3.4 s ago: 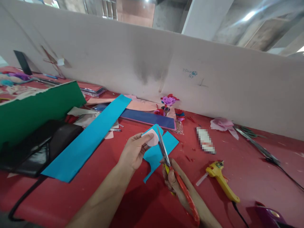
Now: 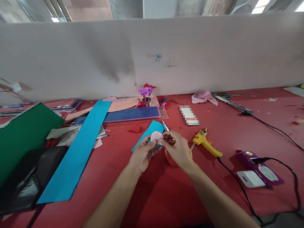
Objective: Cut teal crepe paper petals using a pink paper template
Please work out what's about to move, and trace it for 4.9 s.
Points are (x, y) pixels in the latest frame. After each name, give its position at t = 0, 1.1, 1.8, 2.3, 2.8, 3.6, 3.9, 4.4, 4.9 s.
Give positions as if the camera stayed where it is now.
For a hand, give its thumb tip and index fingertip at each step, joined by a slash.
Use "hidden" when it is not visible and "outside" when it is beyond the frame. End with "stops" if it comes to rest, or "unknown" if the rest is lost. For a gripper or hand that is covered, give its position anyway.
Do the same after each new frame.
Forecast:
pink paper petal template: (157, 137) (164, 132) (165, 132) (163, 133) (163, 133) (154, 144) (153, 146) (154, 146) (150, 144)
notched teal crepe paper sheet: (150, 133) (150, 133) (150, 133) (150, 133) (150, 140) (155, 137) (155, 137) (154, 138) (152, 138)
teal crepe paper petal: (157, 142) (120, 139) stops
left hand: (158, 140)/(156, 136) (120, 138)/(121, 137) (151, 144)/(152, 143) (113, 130)/(114, 129) (143, 146)/(139, 146) (153, 146)/(155, 140) (149, 140)/(154, 141) (145, 135)/(155, 137) (152, 143)/(150, 137)
right hand: (161, 139)/(161, 137) (165, 133)/(168, 133) (167, 132)/(168, 133) (165, 133)/(167, 134) (165, 134)/(166, 135) (157, 144)/(158, 144) (156, 146)/(157, 146) (157, 147)/(157, 145) (163, 135)/(164, 138)

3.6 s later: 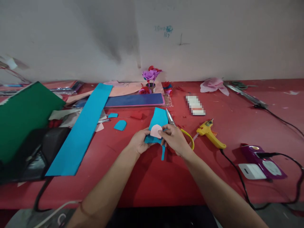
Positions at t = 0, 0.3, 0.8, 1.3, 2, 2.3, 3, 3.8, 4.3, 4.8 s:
red and yellow handled scissors: (173, 125) (173, 125) (173, 125) (173, 125) (173, 125) (173, 125) (173, 125) (172, 126) (187, 135) (167, 178)
pink paper petal template: (156, 131) (155, 133) (156, 133) (152, 131) (152, 130) (153, 130) (153, 131) (151, 132) stops
notched teal crepe paper sheet: (158, 124) (157, 124) (155, 124) (153, 125) (150, 122) (150, 122) (150, 125) (145, 122) (142, 123) (146, 125)
left hand: (155, 133)/(157, 128) (151, 127)/(156, 128) (147, 122)/(157, 124) (153, 130)/(152, 124) (155, 129)/(152, 125) (151, 125)/(153, 125) (151, 128)/(154, 126) (155, 131)/(151, 128) (152, 130)/(148, 128) (152, 129)/(149, 127)
right hand: (159, 131)/(160, 132) (158, 133)/(159, 134) (159, 134)/(159, 132) (166, 123)/(167, 126) (156, 129)/(157, 131) (156, 130)/(157, 132) (156, 132)/(155, 130) (173, 135)/(174, 128) (186, 160)/(184, 146) (179, 194)/(166, 198)

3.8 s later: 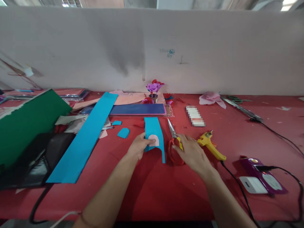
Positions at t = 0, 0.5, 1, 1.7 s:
red and yellow handled scissors: (174, 136) (189, 145) (171, 187) (169, 171)
right hand: (175, 145)/(175, 137) (189, 170)/(186, 156) (182, 206)/(169, 211) (171, 177)/(167, 192)

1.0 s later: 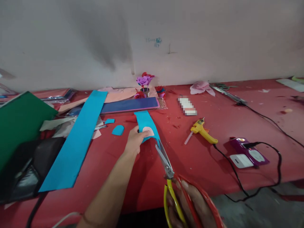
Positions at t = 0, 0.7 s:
red and yellow handled scissors: (170, 174) (166, 159)
right hand: (182, 189)/(170, 196) (169, 165)/(167, 180)

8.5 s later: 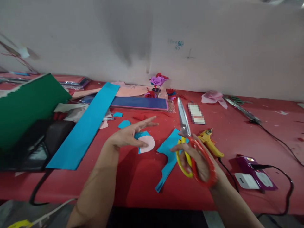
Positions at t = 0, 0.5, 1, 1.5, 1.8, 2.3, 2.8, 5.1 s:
red and yellow handled scissors: (187, 136) (174, 127) (182, 120) (167, 130) (164, 132) (164, 133) (165, 134) hidden
pink paper petal template: (147, 144) (158, 134) (162, 123) (143, 116) (145, 119) (145, 119) (144, 119) (145, 123)
teal crepe paper petal: (142, 136) (152, 130) (163, 117) (143, 110) (144, 112) (144, 112) (144, 112) (147, 119)
left hand: (147, 148)/(156, 119) (160, 140)/(161, 124) (167, 121)/(165, 123) (146, 113)/(143, 116) (149, 115)/(147, 117) (150, 115)/(148, 118) (148, 116)/(146, 118) (149, 124)/(148, 125)
right hand: (182, 143)/(174, 143) (162, 133)/(167, 130) (168, 125)/(176, 121) (164, 137)/(161, 135) (165, 137)/(157, 134) (165, 134)/(158, 135) (163, 136)/(159, 137) unknown

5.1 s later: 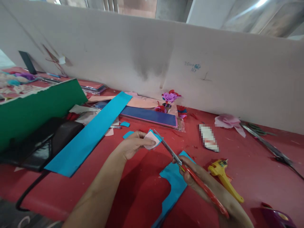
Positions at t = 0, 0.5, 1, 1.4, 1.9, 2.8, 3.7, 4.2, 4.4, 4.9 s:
red and yellow handled scissors: hidden (178, 162) (179, 159) (180, 157) (171, 160) stops
pink paper petal template: (152, 141) (151, 141) (153, 145) (155, 145) (161, 153) (166, 151) (148, 160) stops
teal crepe paper petal: (155, 137) (155, 137) (157, 148) (158, 149) (164, 157) (174, 153) (175, 147) (131, 124) (127, 130) (131, 134)
left hand: (156, 142)/(154, 143) (156, 143)/(155, 144) (157, 148)/(156, 146) (161, 149)/(159, 146) (165, 155)/(164, 146) (169, 147)/(164, 145) (160, 151)/(159, 150) (132, 125)/(134, 127) (123, 128)/(124, 131) (128, 128)/(135, 128)

